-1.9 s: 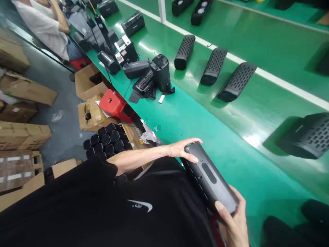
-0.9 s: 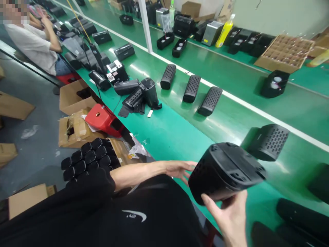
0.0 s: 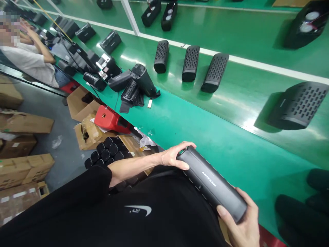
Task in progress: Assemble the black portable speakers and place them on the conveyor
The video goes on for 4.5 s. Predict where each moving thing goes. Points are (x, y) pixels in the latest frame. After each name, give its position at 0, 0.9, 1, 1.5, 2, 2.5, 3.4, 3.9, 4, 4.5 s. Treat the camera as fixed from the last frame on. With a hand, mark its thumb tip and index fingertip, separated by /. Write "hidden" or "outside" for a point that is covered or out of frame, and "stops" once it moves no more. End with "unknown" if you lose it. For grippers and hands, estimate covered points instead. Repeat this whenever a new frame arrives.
black portable speaker: (212, 183) (209, 167) (209, 166) (203, 167) (204, 167) (207, 170) (218, 176) (214, 169) (212, 168) (209, 159)
left hand: (190, 170)/(196, 147) (198, 148)/(196, 138) (198, 149)/(197, 135) (196, 145)/(194, 139) (194, 147)/(192, 137) (197, 150)/(192, 141) (201, 165)/(201, 143) (200, 159)/(198, 139) (199, 158)/(198, 138) (191, 148)/(195, 131)
right hand: (219, 200)/(235, 187) (231, 174)/(231, 165) (230, 174)/(232, 165) (223, 173)/(222, 170) (220, 172)/(216, 172) (224, 172)/(218, 174) (237, 184)/(232, 176) (233, 176)/(227, 172) (231, 175)/(227, 170) (226, 170)/(224, 163)

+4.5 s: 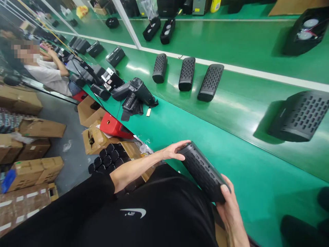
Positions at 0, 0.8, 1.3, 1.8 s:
black portable speaker: (204, 172) (206, 152) (228, 118) (248, 94)
left hand: (185, 160)/(191, 141) (199, 125)/(200, 128) (191, 126)/(186, 119) (186, 135)/(186, 128)
right hand: (221, 184)/(222, 175) (219, 164)/(213, 163) (236, 127)/(228, 130) (243, 104)/(239, 108)

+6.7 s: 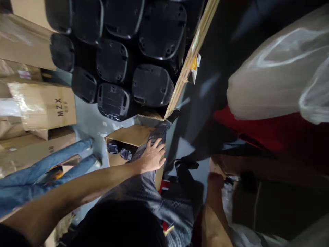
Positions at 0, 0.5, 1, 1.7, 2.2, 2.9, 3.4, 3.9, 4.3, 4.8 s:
left hand: (164, 160)/(164, 155) (158, 153)/(162, 149) (167, 151)/(169, 145) unknown

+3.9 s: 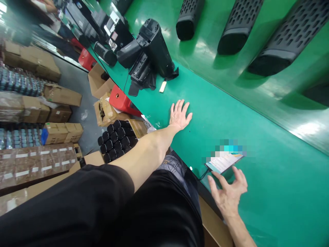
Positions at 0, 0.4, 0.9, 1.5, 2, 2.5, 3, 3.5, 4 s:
right hand: (209, 175)/(213, 173) (219, 168)/(226, 163) (219, 173)/(228, 171) (214, 172)/(223, 172) (210, 175)/(215, 173) (209, 175)/(213, 173) (205, 174)/(211, 170) (203, 172)/(210, 167) (211, 171)/(218, 169)

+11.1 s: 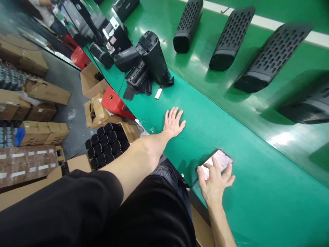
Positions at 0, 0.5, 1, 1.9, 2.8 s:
right hand: (199, 168)/(203, 166) (214, 175)/(216, 175) (218, 181)/(220, 180) (222, 182)/(219, 183) (208, 178)/(210, 176)

